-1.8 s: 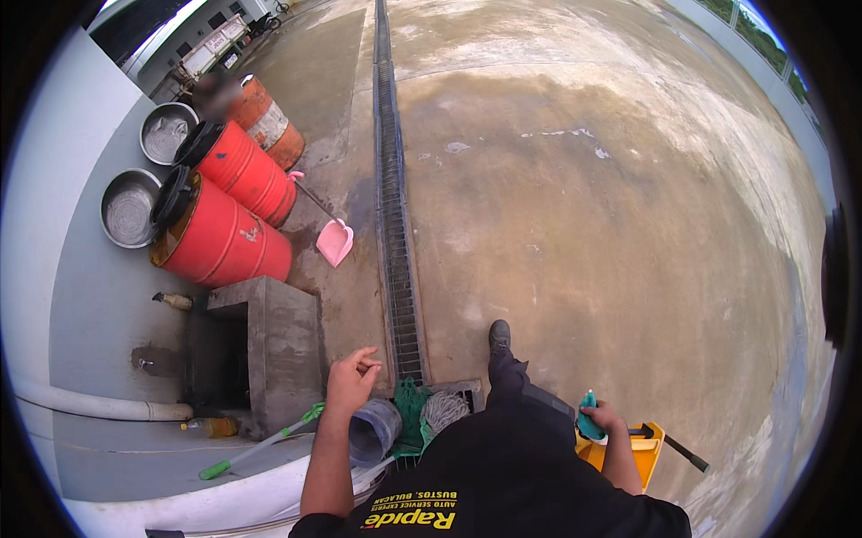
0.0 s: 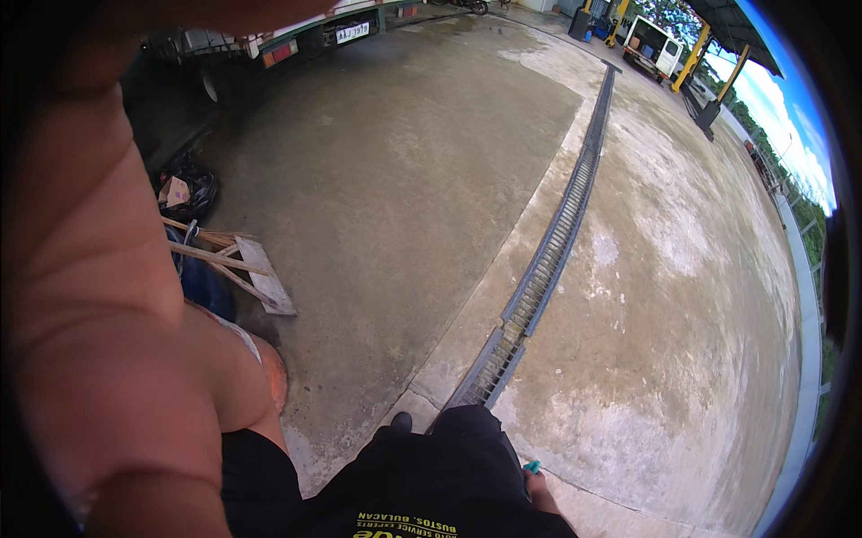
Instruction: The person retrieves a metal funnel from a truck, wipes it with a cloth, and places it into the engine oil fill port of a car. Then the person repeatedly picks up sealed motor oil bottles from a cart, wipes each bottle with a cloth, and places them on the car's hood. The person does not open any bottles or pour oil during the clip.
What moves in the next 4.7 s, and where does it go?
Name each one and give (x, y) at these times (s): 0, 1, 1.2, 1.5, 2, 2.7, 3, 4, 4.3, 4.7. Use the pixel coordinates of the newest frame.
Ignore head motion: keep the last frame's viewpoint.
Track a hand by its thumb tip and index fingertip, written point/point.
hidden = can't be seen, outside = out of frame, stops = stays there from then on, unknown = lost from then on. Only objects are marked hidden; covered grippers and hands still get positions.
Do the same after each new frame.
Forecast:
teal and beige cloth rag: (532, 467) (589, 186) (591, 152) (591, 117) (596, 116) (610, 69) (614, 84) (617, 69) (619, 70) (625, 58)
right hand: (523, 470)/(528, 471) (584, 183)/(587, 191) (576, 180)/(578, 190) (591, 112)/(595, 118) (594, 112)/(598, 119) (609, 67)/(611, 70) (611, 81)/(613, 86) (616, 68)/(617, 71) (617, 68)/(619, 71) (625, 56)/(625, 58)

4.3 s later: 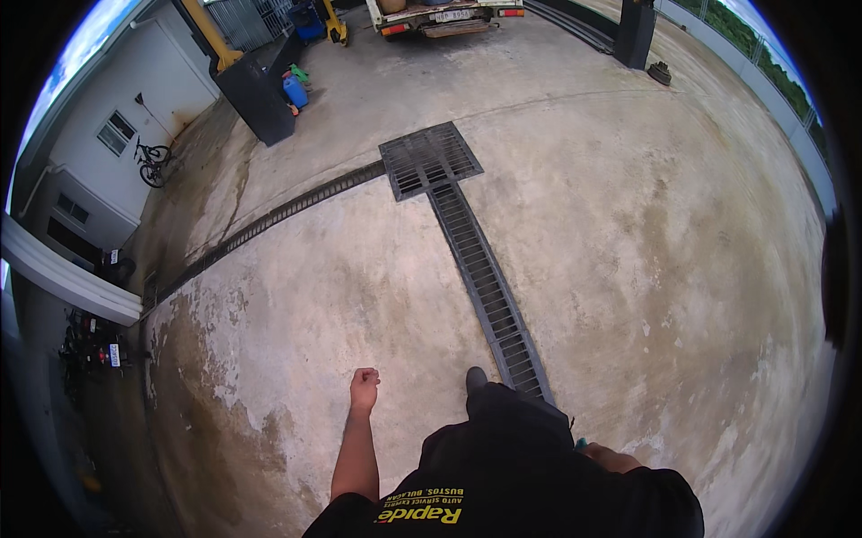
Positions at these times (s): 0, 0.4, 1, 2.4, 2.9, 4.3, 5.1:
teal and beige cloth rag: (582, 445) (512, 172) (436, 45) (473, 1) hidden outside hidden
left hand: (375, 371)/(374, 369) (382, 335)/(380, 344) (433, 39)/(431, 32) outside outside outside outside
right hand: (571, 454)/(580, 452) (505, 163)/(510, 168) (435, 39)/(428, 42) outside/(474, 1) (464, 28)/(465, 31) outside (526, 6)/(532, 7)

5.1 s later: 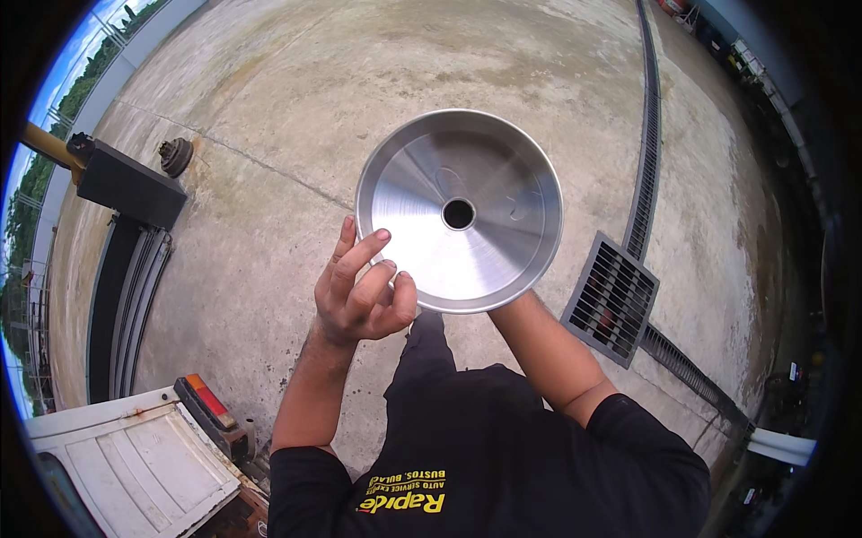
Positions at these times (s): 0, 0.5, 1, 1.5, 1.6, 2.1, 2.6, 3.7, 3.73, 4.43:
stainless steel funnel: (459, 211) (560, 63) outside outside outside outside outside outside outside outside
left hand: (398, 261)/(402, 279) (529, 39)/(525, 35) outside outside outside outside outside outside outside outside
right hand: (479, 206)/(445, 199) (578, 81)/(564, 77) outside outside outside outside outside outside outside outside

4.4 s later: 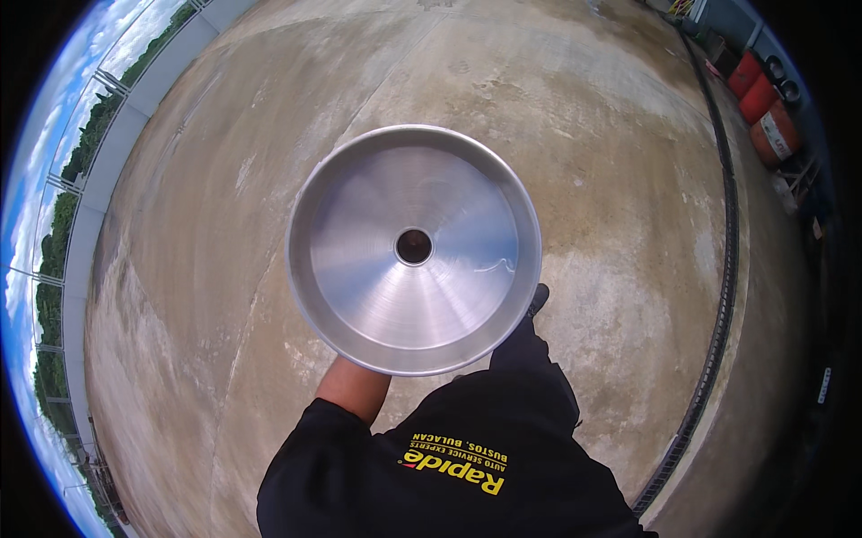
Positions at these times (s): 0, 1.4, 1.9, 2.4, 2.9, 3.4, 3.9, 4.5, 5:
stainless steel funnel: (415, 249) outside outside outside outside outside outside outside outside
left hand: (392, 212)/(426, 193) outside outside outside outside outside outside outside outside
right hand: (549, 453)/(556, 454) outside outside outside outside outside outside outside outside

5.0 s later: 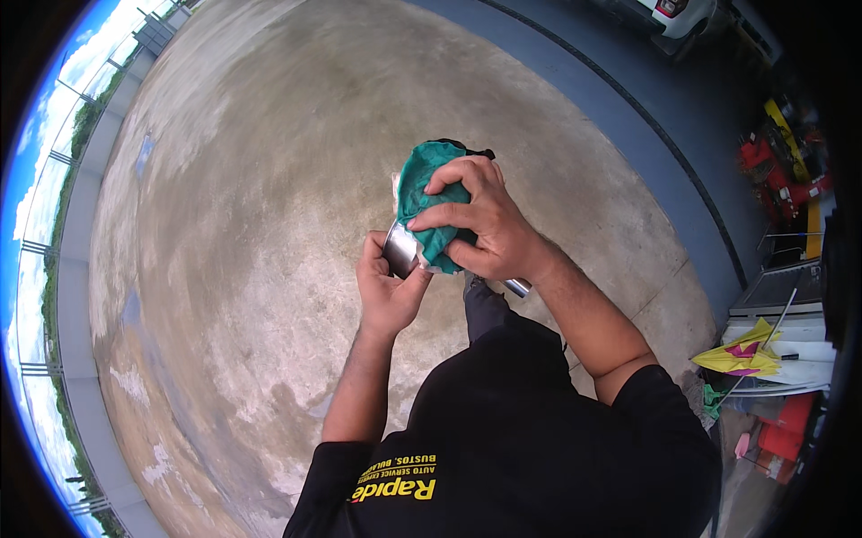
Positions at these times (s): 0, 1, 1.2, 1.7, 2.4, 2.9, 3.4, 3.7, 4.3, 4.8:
teal and beige cloth rag: (434, 199) outside outside outside outside outside outside outside outside outside
stainless steel funnel: (415, 243) outside outside outside outside outside outside stops
left hand: (432, 259)/(399, 243) (275, 8)/(295, 4) outside outside outside outside outside outside outside outside
right hand: (458, 220)/(430, 193) (295, 4)/outside outside outside outside outside outside outside outside outside

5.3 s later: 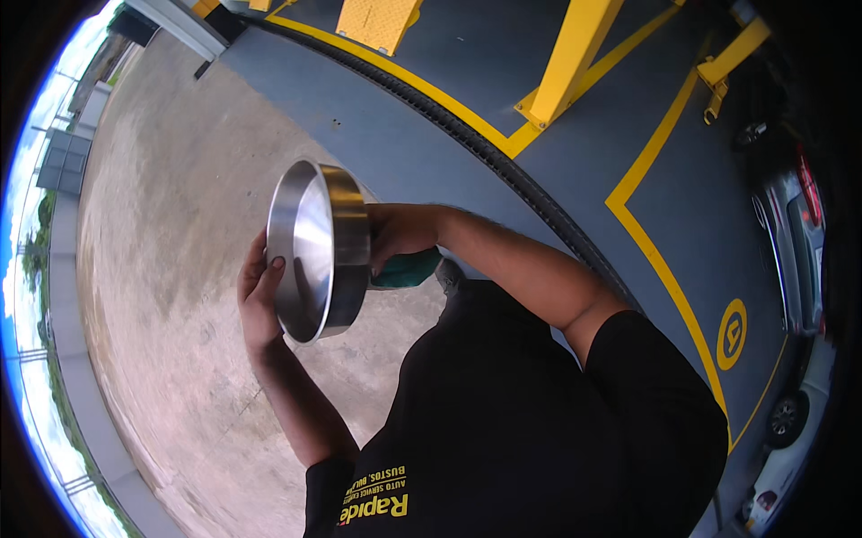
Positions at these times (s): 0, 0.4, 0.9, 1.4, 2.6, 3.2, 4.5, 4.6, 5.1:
teal and beige cloth rag: (407, 270) (229, 108) (210, 24) (176, 19) outside outside outside outside outside
stainless steel funnel: (318, 250) (201, 128) (198, 54) (176, 38) outside outside outside outside outside
left hand: (278, 258)/(276, 226) (225, 132)/(222, 122) (214, 39)/(214, 31) (187, 23)/(185, 23) outside outside outside outside outside
right hand: (370, 272)/(330, 248) (224, 123)/(229, 115) (200, 21)/(208, 17) (178, 19)/(171, 18) outside outside outside outside outside

